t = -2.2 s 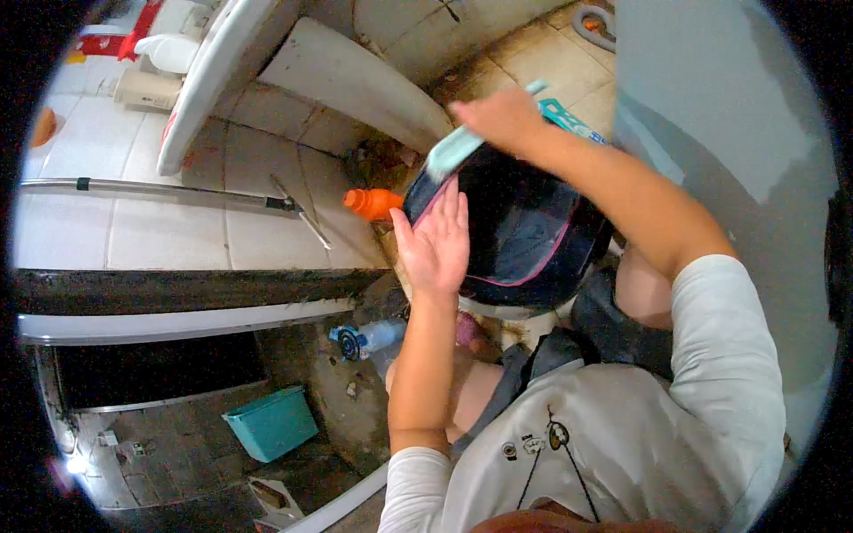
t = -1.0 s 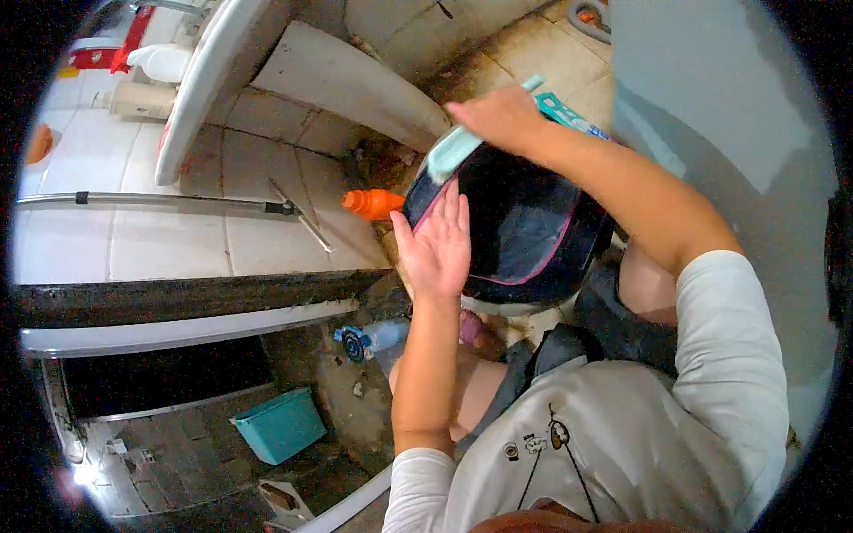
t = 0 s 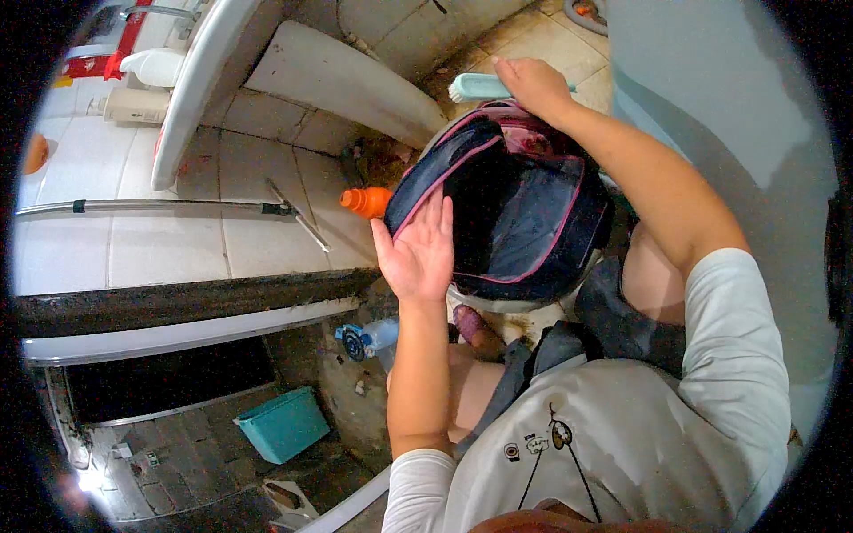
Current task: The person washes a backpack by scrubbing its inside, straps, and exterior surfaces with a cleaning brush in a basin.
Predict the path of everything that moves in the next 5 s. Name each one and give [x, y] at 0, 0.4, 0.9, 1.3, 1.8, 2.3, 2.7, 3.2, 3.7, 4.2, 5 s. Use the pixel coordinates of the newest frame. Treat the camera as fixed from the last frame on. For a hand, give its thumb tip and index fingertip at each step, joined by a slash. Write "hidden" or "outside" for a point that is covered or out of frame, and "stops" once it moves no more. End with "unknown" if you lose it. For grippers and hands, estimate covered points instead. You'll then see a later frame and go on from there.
mint green scrub brush: [496, 88] [497, 90] [434, 162] [423, 195] [445, 156] [459, 138] [492, 94] [462, 141] [455, 127] [453, 167] [471, 150]
navy and pink backpack: [504, 203] [502, 204] [510, 217] [507, 218] [502, 216] [491, 234] [470, 236] [480, 237] [470, 242] stops
left hand: [373, 214]/[412, 178] [371, 213]/[410, 179] [382, 207]/[419, 172] [383, 212]/[409, 178] [381, 211]/[416, 175] [386, 214]/[428, 177] [377, 215]/[417, 175] [447, 195]/[465, 185] [450, 195]/[469, 211] [455, 195]/[459, 188] [451, 205]/[455, 193]
right hand: [494, 56]/[511, 77] [497, 58]/[511, 76] [448, 115]/[462, 115] [423, 174]/[431, 169] [438, 138]/[444, 133] [454, 114]/[459, 110] [478, 70]/[502, 72] [438, 116]/[473, 118] [437, 99]/[458, 101] [424, 140]/[458, 143] [442, 135]/[472, 132]

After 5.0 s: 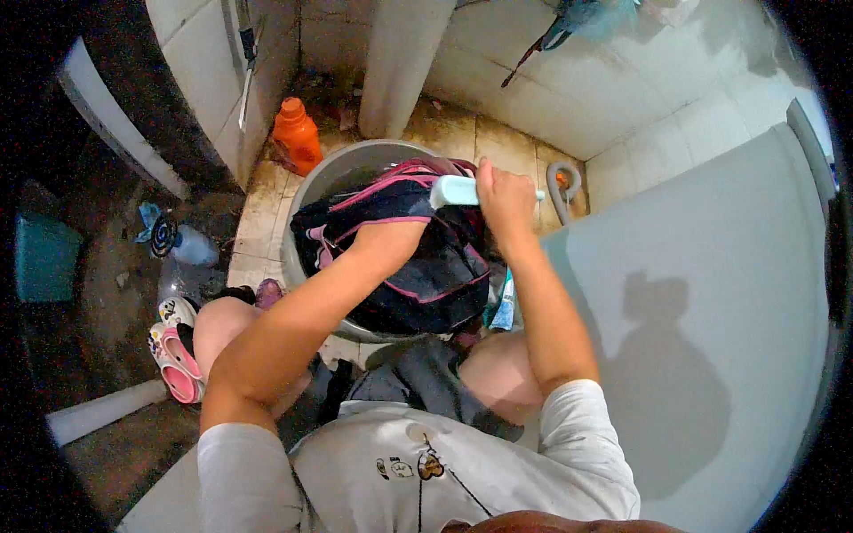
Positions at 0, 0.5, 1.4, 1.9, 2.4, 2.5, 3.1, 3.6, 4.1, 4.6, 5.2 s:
mint green scrub brush: [469, 192] [455, 191] [457, 195] [421, 212] [429, 210] [415, 218] [491, 176] [449, 188] [478, 172] [488, 168] [490, 165]
navy and pink backpack: [403, 248] [400, 251] [396, 255] [396, 255] [395, 256] [394, 259] [393, 256] [394, 257] [394, 247] [369, 228] [374, 235]
left hand: [419, 210]/[425, 204] [422, 215]/[422, 203] [425, 220]/[422, 216] [428, 224]/[439, 210] [422, 221]/[427, 217] [424, 223]/[432, 219] [419, 232]/[426, 217] [436, 220]/[433, 239] [350, 164]/[387, 197] [380, 147]/[402, 151] [399, 174]/[418, 190]
right hand: [468, 163]/[481, 183] [466, 159]/[472, 177] [464, 161]/[479, 186] [431, 173]/[448, 191] [440, 174]/[457, 195] [422, 175]/[444, 194] [495, 168]/[487, 185] [433, 215]/[433, 202] [456, 198]/[459, 185] [469, 184]/[475, 188] [483, 180]/[487, 160]

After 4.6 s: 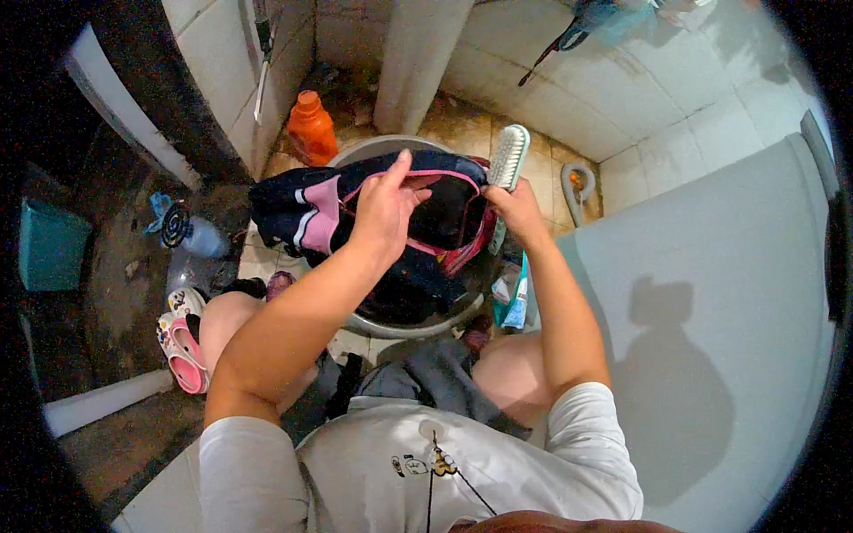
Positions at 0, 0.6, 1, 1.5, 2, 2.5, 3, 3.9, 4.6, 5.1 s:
mint green scrub brush: [505, 171] [507, 166] [530, 168] [447, 197] [462, 196] [464, 188] [426, 206] [453, 198] [496, 192] [466, 193]
left hand: [397, 146]/[420, 151] [416, 174]/[435, 190] [435, 179]/[440, 207] [445, 194]/[450, 196] [446, 205]/[441, 203] [441, 213]/[434, 209] [434, 215]/[433, 207] [432, 206]/[428, 207] [429, 189]/[434, 203] [415, 187]/[441, 191]
right hand: [485, 186]/[491, 189] [499, 182]/[503, 161] [544, 154]/[534, 175] [455, 162]/[474, 182] [472, 166]/[487, 188] [469, 155]/[486, 181] [437, 175]/[457, 191] [463, 172]/[477, 189] [506, 167]/[510, 186] [480, 166]/[487, 185]

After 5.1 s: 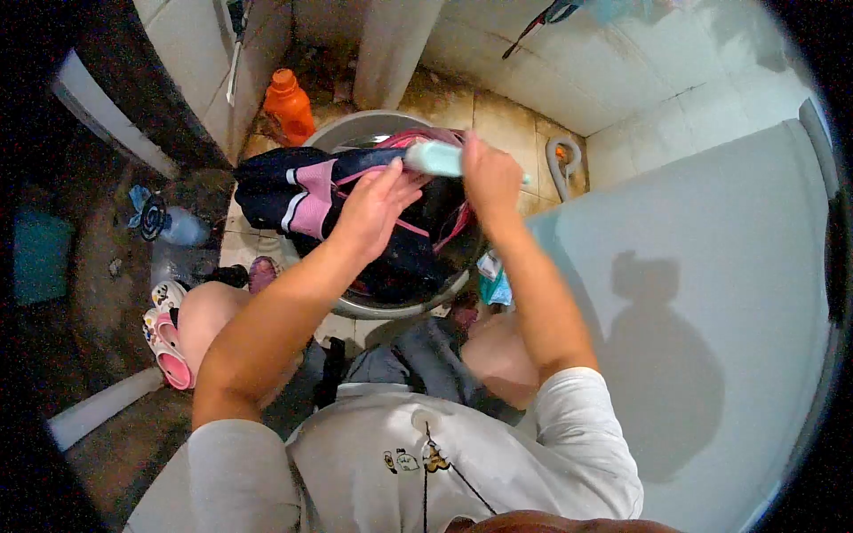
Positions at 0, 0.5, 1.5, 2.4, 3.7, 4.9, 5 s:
mint green scrub brush: [450, 163] [447, 164] [451, 167] [455, 150] [412, 197] [459, 187] [463, 186]
navy and pink backpack: [363, 208] [359, 208] [363, 208] [361, 211] [370, 215] [390, 204] [395, 203]
left hand: [396, 157]/[424, 160] [394, 161]/[405, 169] [384, 160]/[387, 180] [395, 143]/[426, 148] [426, 229]/[425, 198] [435, 203]/[427, 188] [436, 204]/[426, 193]
right hand: [465, 134]/[472, 154] [463, 141]/[465, 152] [470, 145]/[472, 146] [472, 130]/[456, 150] [421, 164]/[438, 179] [474, 164]/[479, 184] [474, 166]/[478, 173]

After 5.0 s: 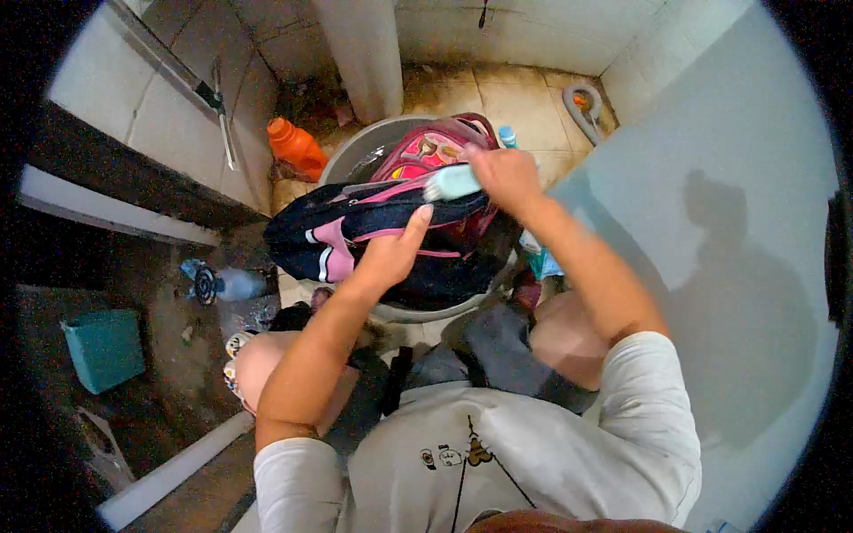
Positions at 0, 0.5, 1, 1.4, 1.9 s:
mint green scrub brush: [465, 179] [463, 184] [475, 192] [430, 209] [401, 224]
navy and pink backpack: [393, 221] [410, 216] [408, 231] [396, 231] [384, 237]
left hand: [430, 211]/[424, 200] [426, 208]/[423, 196] [426, 226]/[420, 203] [434, 230]/[428, 207] [428, 240]/[423, 208]
right hand: [467, 155]/[478, 159] [464, 164]/[458, 152] [470, 163]/[493, 180] [438, 179]/[458, 194] [423, 185]/[436, 184]

